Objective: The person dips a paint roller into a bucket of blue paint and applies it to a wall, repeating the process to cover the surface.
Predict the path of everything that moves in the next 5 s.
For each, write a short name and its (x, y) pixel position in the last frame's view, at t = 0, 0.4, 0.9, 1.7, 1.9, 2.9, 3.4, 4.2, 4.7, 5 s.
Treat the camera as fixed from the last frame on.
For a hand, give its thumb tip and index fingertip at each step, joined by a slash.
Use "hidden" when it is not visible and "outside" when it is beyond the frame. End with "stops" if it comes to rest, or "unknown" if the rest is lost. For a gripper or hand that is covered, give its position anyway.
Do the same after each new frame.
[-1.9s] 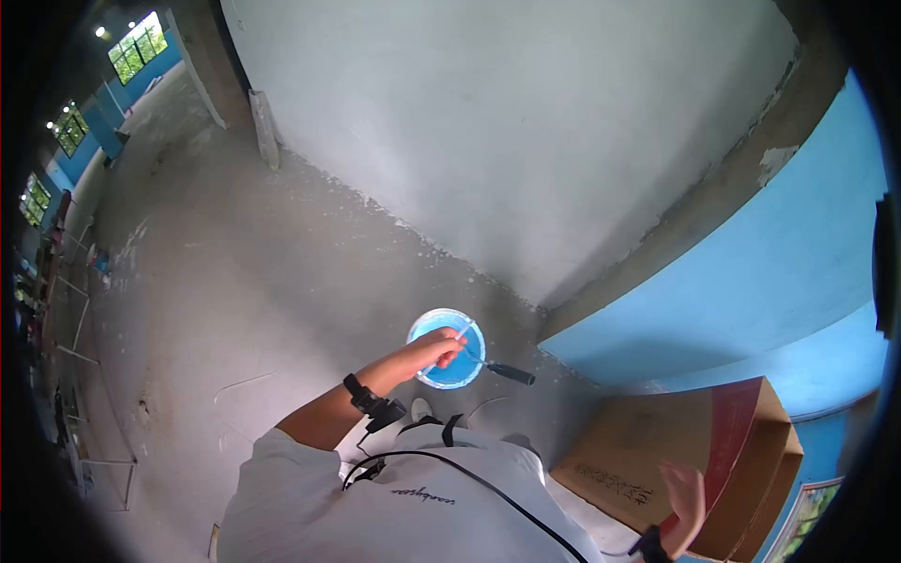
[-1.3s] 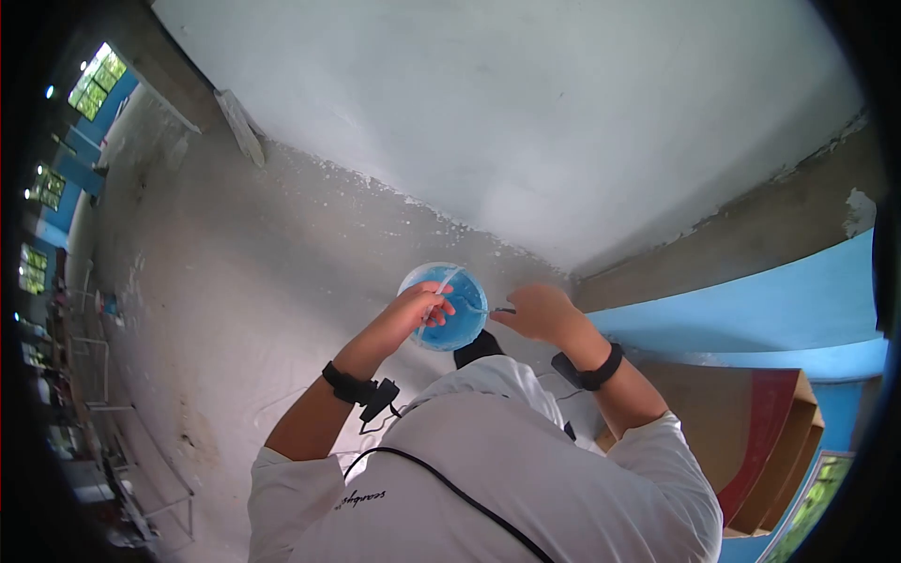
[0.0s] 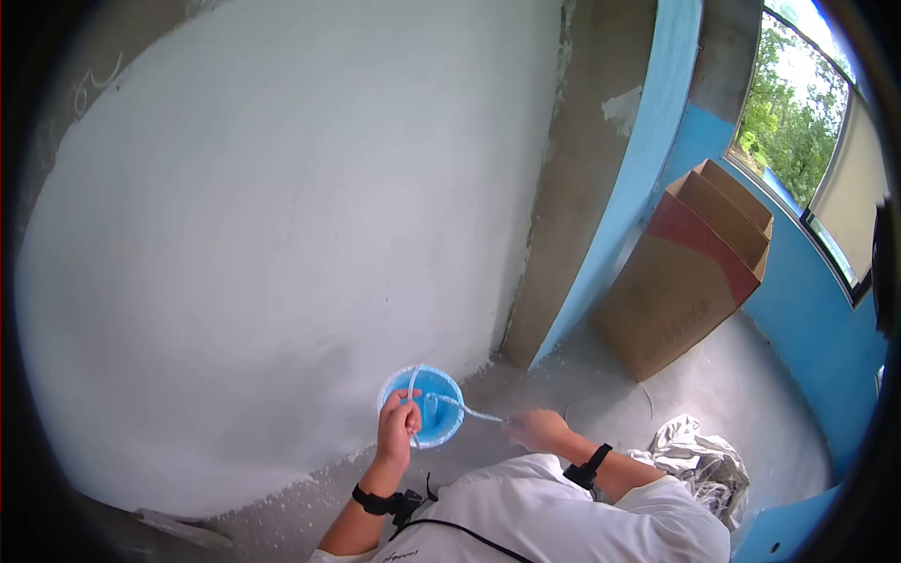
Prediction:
bucket of blue paint: (422, 405) (446, 411) (511, 364) (546, 332) (547, 330) (540, 336) (543, 336) (472, 382) (482, 392) (490, 364)
small paint roller: (466, 410) (465, 408) (511, 377) (541, 344) (542, 350) (534, 346) (534, 350) (526, 368) (523, 350) (555, 266)
left hand: (411, 402)/(419, 397) (422, 399)/(433, 392) (482, 362)/(486, 354) (512, 323)/(522, 321) (515, 320)/(526, 318) (508, 324)/(517, 321) (515, 323)/(522, 319) (489, 357)/(468, 354) (465, 368)/(471, 368) (462, 355)/(467, 350)
right hand: (508, 429)/(519, 427) (521, 418)/(524, 413) (564, 383)/(564, 386) (595, 359)/(597, 362) (595, 362)/(597, 366) (588, 361)/(592, 364) (588, 361)/(590, 362) (571, 375)/(577, 386) (576, 368)/(579, 376) (605, 297)/(602, 311)

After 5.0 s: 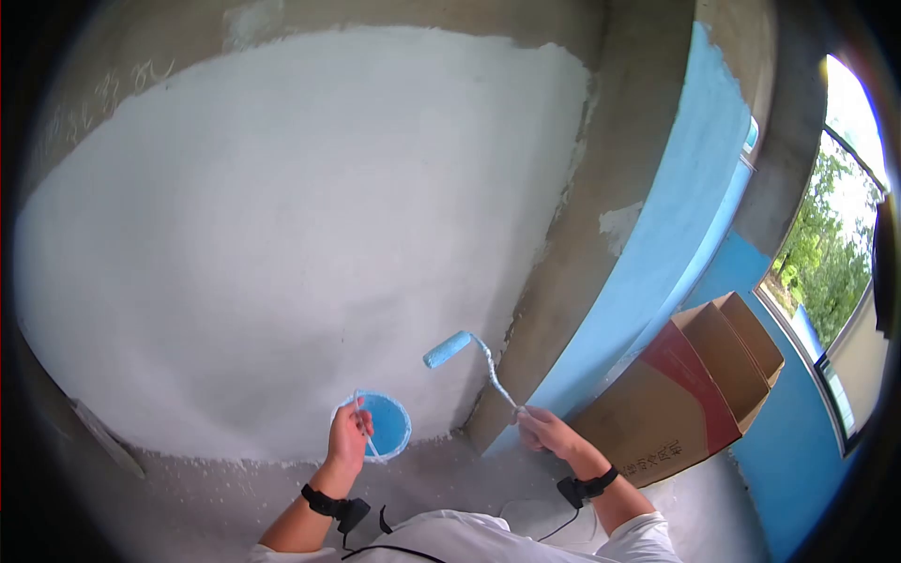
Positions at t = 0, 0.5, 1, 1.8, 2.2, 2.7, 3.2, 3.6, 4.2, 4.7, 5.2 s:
bucket of blue paint: (376, 425) (372, 442) (354, 435) (382, 428) (387, 433) (384, 436) (382, 440) (358, 436) (353, 446) (380, 433) (415, 421)
small paint roller: (489, 363) (595, 199) (605, 95) (582, 142) (596, 109) (576, 179) (578, 102) (549, 168) (533, 205) stops
left hand: (351, 405)/(363, 404) (339, 413)/(349, 413) (320, 411)/(329, 410) (348, 403)/(357, 405) (357, 406)/(366, 407) unknown
right hand: (521, 413)/(514, 426) (610, 264)/(597, 278) (609, 140)/(599, 158) (592, 180)/(587, 206) (591, 152)/(583, 175) (574, 223)/(568, 245) (576, 137)/(570, 162) (551, 216)/(547, 239) (539, 254)/(533, 278) (539, 247)/(531, 270) (535, 229)/(530, 252)

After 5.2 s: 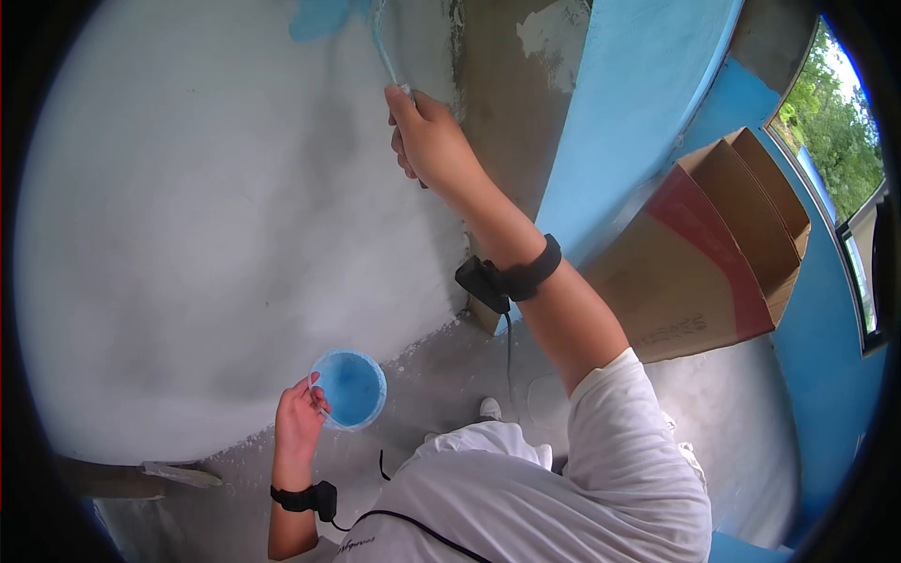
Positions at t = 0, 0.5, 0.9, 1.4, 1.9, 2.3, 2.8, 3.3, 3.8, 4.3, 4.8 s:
bucket of blue paint: (346, 390) (354, 383) (306, 402) (284, 410) (275, 417) (271, 412) (280, 404) (297, 395) (325, 395) stops
small paint roller: (383, 49) (393, 97) (402, 68) (415, 74) (405, 59) (393, 54) (409, 102) (445, 100) outside (450, 64) outside
left hand: (300, 384)/(316, 377) (303, 381)/(325, 373) (269, 372)/(295, 367) (273, 372)/(287, 379) (236, 375)/(259, 376) (221, 368)/(245, 367) (219, 368)/(243, 369) (234, 375)/(258, 373) (265, 371)/(285, 372) (275, 370)/(293, 371) (277, 372)/(294, 373)
right hand: (391, 92)/(399, 130) (401, 132)/(404, 169) (433, 136)/(436, 167) (452, 150)/(454, 180) (449, 129)/(454, 160) (436, 128)/(440, 157) (440, 170)/(445, 197) (466, 165)/(469, 193) (472, 74)/(472, 112) (476, 136)/(479, 165) (437, 36)/(444, 78)

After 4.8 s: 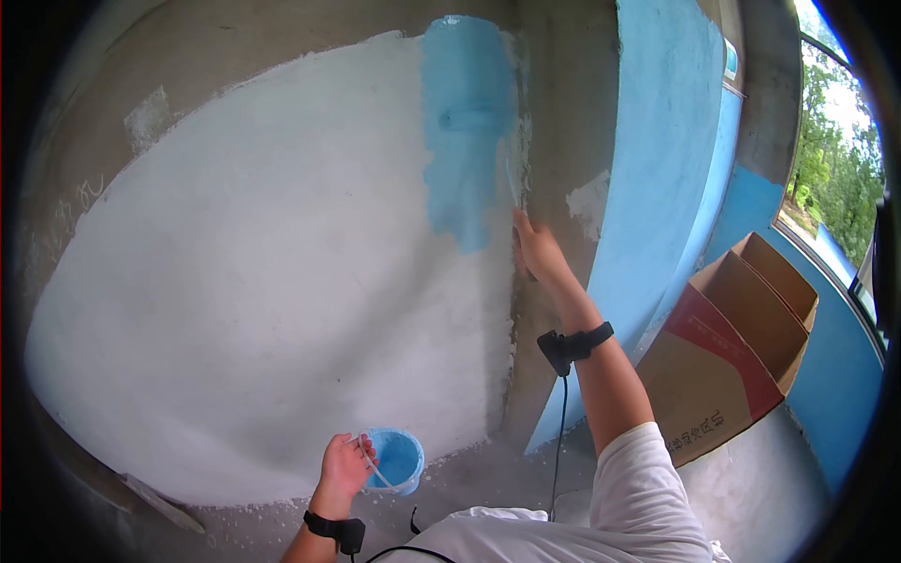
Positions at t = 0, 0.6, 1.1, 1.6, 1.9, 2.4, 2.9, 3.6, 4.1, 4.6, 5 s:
bucket of blue paint: (390, 462) (385, 462) (385, 465) (374, 479) (381, 483) (383, 486) (379, 454) (385, 440) (386, 439) (400, 447) (408, 453)
small paint roller: (505, 152) (515, 207) (520, 233) (519, 240) (510, 248) (505, 287) (517, 206) (517, 170) (516, 241) (519, 207) (515, 264)
left hand: (348, 435)/(363, 439) (347, 440)/(361, 443) (342, 449)/(358, 451) (337, 474)/(353, 471) (345, 486)/(360, 481) (346, 490)/(360, 483) (343, 448)/(359, 444) (349, 418)/(364, 419) (352, 420)/(368, 421) (361, 427)/(377, 429) (367, 433)/(383, 435)
right hand: (517, 212)/(518, 240) (526, 261)/(525, 284) (525, 285)/(524, 306) (528, 283)/(526, 303) (516, 289)/(515, 308) (517, 337)/(516, 353) (524, 266)/(521, 285) (526, 229)/(525, 255) (524, 291)/(523, 313) (521, 270)/(519, 292) (518, 317)/(515, 335)

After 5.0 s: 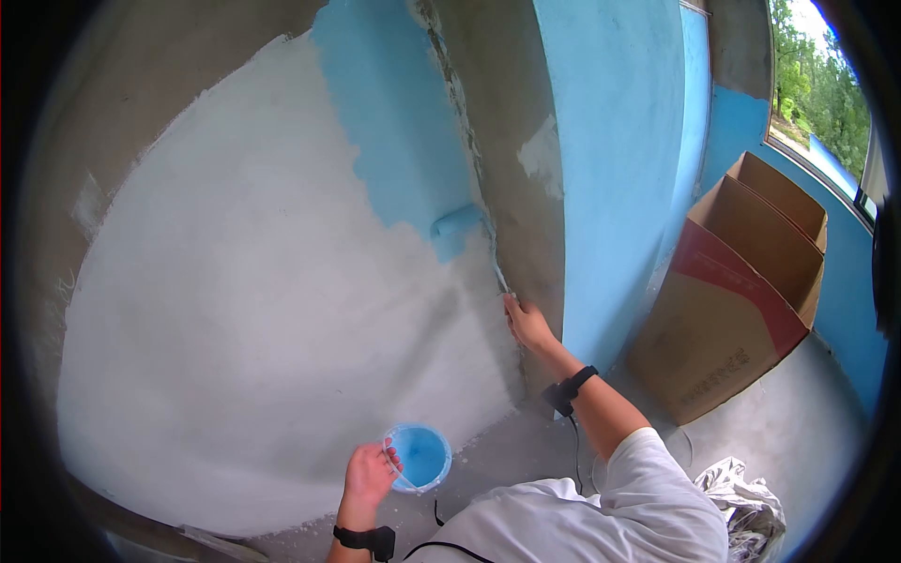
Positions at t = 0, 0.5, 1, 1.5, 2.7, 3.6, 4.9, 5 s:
bucket of blue paint: (417, 457) (428, 458) (438, 465) (400, 476) (366, 486) (396, 484) (430, 490) (431, 493)
small paint roller: (490, 236) (490, 238) (485, 252) (420, 113) (379, 133) (395, 110) (434, 23) (445, 52)
left hand: (371, 445)/(388, 443) (383, 448)/(399, 447) (391, 458)/(408, 455) (359, 474)/(375, 468) (333, 470)/(348, 468) (352, 474)/(368, 471) (370, 482)/(388, 478) (375, 481)/(393, 478)
right hand: (504, 294)/(506, 313) (506, 294)/(510, 299) (509, 305)/(511, 319) (458, 183)/(455, 200) (421, 195)/(440, 223) (444, 175)/(461, 201) (450, 83)/(455, 118) (462, 110)/(467, 144)

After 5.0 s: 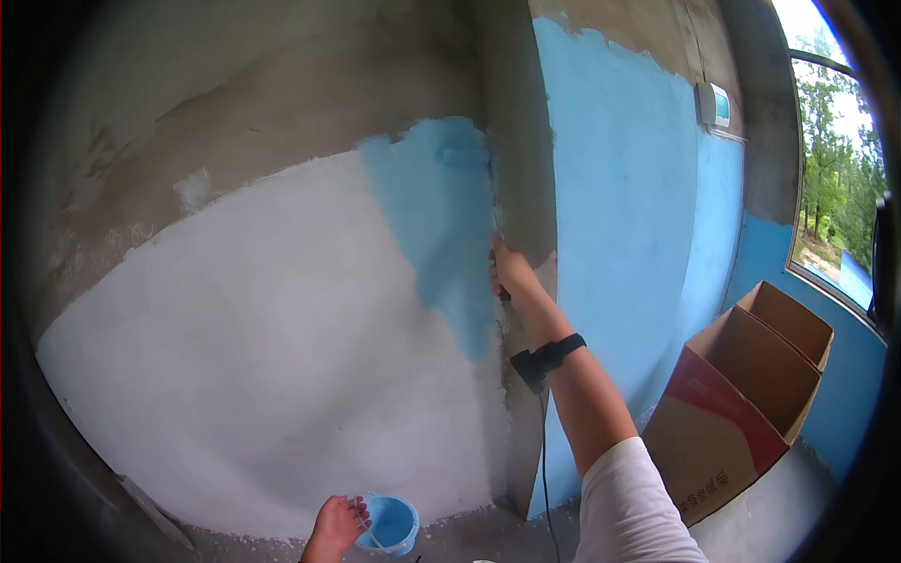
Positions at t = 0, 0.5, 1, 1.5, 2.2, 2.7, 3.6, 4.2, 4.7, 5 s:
bucket of blue paint: (387, 525) (383, 526) (384, 543) (349, 542) (319, 521) (324, 522) (363, 528) (406, 526) (404, 521) (399, 520)
small paint roller: (491, 186) (490, 176) (469, 314) (424, 208) (442, 290) (409, 248) (445, 479) (437, 516) (431, 528) (420, 534)
left hand: (343, 498)/(359, 502) (341, 505)/(356, 508) (341, 523)/(357, 525) (308, 519)/(324, 522) (291, 499)/(305, 502) (298, 502)/(310, 505) (340, 514)/(352, 518) (377, 522)/(388, 524) stops
right hand: (494, 233)/(493, 259) (492, 227)/(490, 252) (478, 363)/(483, 374) (441, 262)/(450, 285) (460, 342)/(471, 360) (426, 309)/(437, 329) (482, 518)/(494, 513) (476, 534)/(482, 529) (463, 549)/(473, 544) (447, 556)/(449, 556)

